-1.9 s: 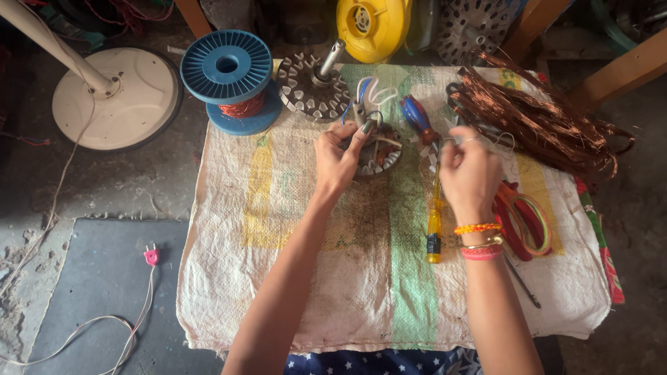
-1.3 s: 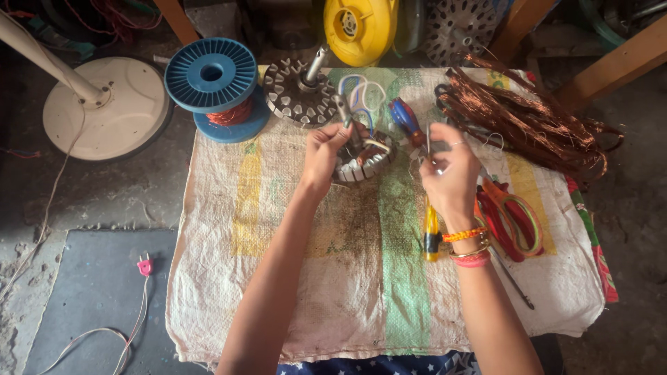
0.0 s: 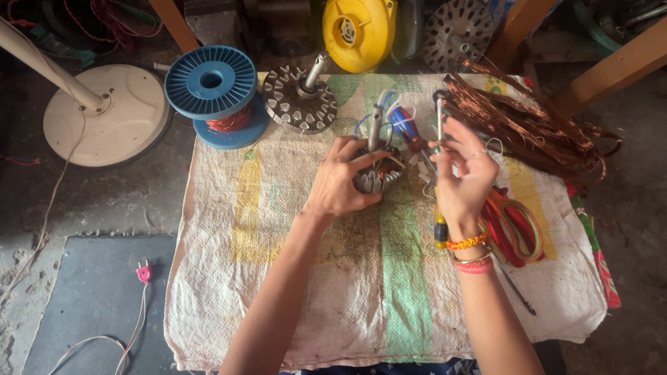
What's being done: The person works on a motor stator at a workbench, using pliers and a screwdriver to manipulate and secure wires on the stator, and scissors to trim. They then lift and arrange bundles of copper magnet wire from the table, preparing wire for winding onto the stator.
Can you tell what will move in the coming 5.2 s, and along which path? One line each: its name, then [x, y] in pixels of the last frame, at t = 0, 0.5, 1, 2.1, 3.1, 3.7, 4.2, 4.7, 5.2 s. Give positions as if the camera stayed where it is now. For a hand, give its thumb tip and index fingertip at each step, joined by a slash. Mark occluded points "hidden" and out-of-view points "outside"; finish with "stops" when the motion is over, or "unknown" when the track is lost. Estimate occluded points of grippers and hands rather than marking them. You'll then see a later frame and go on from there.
motor stator with shaft and blue and white leads: [373, 167] [359, 151] [363, 156] [364, 155] [361, 148] [367, 154] [360, 148] [366, 153] [366, 153]
yellow-handled screwdriver: [440, 182] [438, 196] [452, 213] [444, 208] [446, 200] [454, 208] [449, 202] [454, 211] [457, 209]
left hand: [372, 197]/[384, 157] [361, 178]/[369, 139] [368, 179]/[377, 146] [359, 176]/[379, 146] [366, 168]/[376, 138] [365, 173]/[382, 145] [366, 165]/[375, 137] [368, 174]/[381, 147] [364, 174]/[377, 138]
right hand: [441, 151]/[449, 120] [402, 165]/[394, 146] [399, 175]/[396, 163] [384, 172]/[393, 175] [403, 163]/[409, 159] [383, 169]/[399, 172] [402, 167]/[402, 161] [399, 170]/[402, 170] [400, 176]/[408, 174]

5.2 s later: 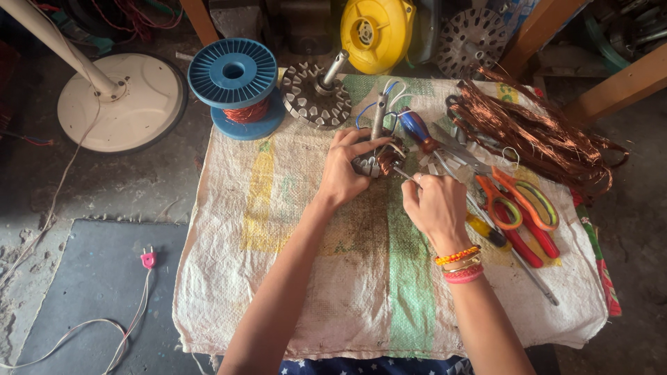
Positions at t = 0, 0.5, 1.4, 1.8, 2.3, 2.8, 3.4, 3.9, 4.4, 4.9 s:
yellow-handled screwdriver: [462, 214] [452, 207] [446, 195] [448, 200] [450, 196] [468, 196] [462, 212] stops
small coil of old copper wire: [387, 164] [388, 163] [384, 169] [387, 169] [386, 169] [389, 172] [400, 167] [408, 168] stops
left hand: [372, 175]/[386, 140] [369, 177]/[385, 137] [364, 174]/[378, 152] [362, 171]/[382, 150] [357, 174]/[380, 150] [363, 168]/[377, 147] [361, 171]/[375, 149] [373, 173]/[383, 146] [370, 174]/[379, 151] [364, 174]/[379, 151]
right hand: [407, 179]/[414, 177] [403, 174]/[410, 167] [380, 184]/[398, 178] [377, 174]/[394, 169] [388, 181]/[392, 177] [408, 171]/[411, 163] [388, 172]/[423, 138] [402, 176]/[430, 135] [422, 167]/[441, 138] [421, 160]/[431, 137]

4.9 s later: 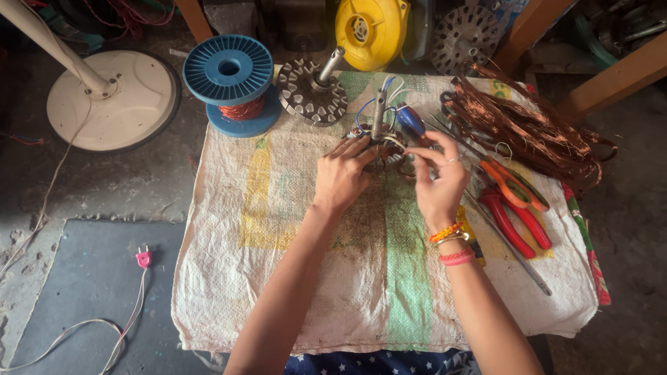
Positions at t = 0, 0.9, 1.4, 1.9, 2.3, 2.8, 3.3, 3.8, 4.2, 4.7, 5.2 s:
small coil of old copper wire: [407, 165] [412, 160] [404, 169] [396, 186] [396, 179] [403, 181] [404, 175] [408, 170] [404, 163] [397, 170] [415, 182]
right hand: [416, 157]/[426, 133] [415, 165]/[435, 140] [411, 159]/[413, 131] [409, 186]/[424, 166] [403, 182]/[420, 157] [423, 172]/[436, 156] [410, 170]/[422, 141] [405, 165]/[436, 130] [386, 160]/[414, 119] [386, 173]/[395, 137] [434, 199]/[454, 161]

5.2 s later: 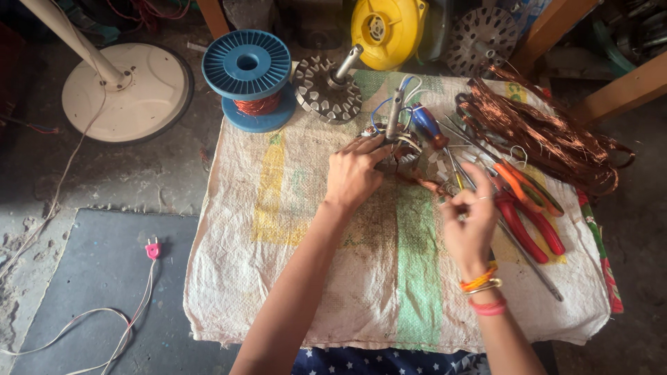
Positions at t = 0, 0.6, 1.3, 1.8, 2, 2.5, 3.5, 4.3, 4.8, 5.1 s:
small coil of old copper wire: [425, 183] [421, 170] [413, 169] [452, 196] [458, 199] [458, 199] [450, 202] [460, 206] stops
right hand: [444, 201]/[466, 164] [436, 182]/[456, 129] [413, 169]/[438, 118] [400, 158]/[419, 111] [400, 159]/[404, 127] [398, 170]/[390, 151] [394, 165]/[401, 127] [407, 164]/[418, 146] [406, 174]/[421, 168] [406, 200]/[415, 197]

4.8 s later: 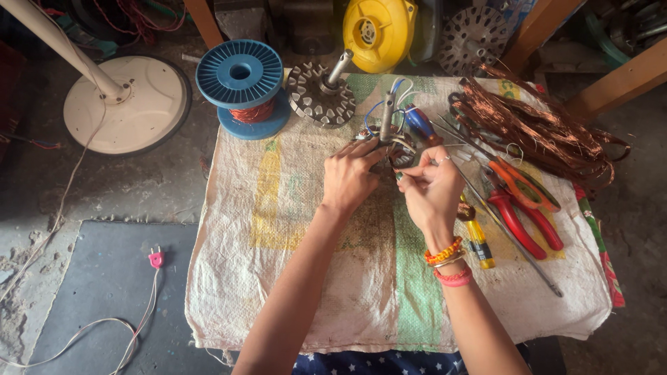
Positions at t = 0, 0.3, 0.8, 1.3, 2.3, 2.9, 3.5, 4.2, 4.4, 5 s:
small coil of old copper wire: [459, 209] [463, 208] [437, 170] [424, 172] [455, 170] [454, 187] [444, 179] [470, 182] [474, 183] [544, 216]
right hand: [404, 175]/[418, 168] [404, 201]/[414, 197] [481, 173]/[494, 165] [424, 170]/[428, 131] [425, 158]/[426, 126] [420, 215]/[417, 181] [467, 183]/[497, 129] [426, 162]/[452, 104] [427, 171]/[442, 119] [528, 227]/[551, 194]

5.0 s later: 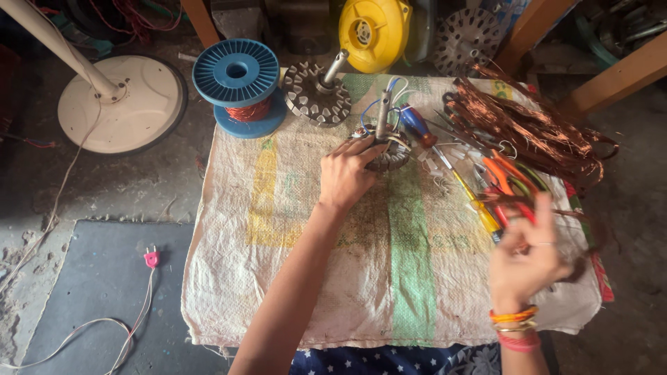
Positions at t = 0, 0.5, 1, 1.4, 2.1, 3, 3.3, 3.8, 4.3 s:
small coil of old copper wire: [537, 214] [520, 203] [530, 216] stops
right hand: [521, 225]/[543, 192] [450, 229]/[461, 184] [418, 156]/[429, 119] [430, 153]/[431, 137] [415, 193]/[428, 152] [420, 154]/[412, 139] [411, 149]/[420, 112] [452, 169]/[462, 144] [408, 204]/[432, 164]

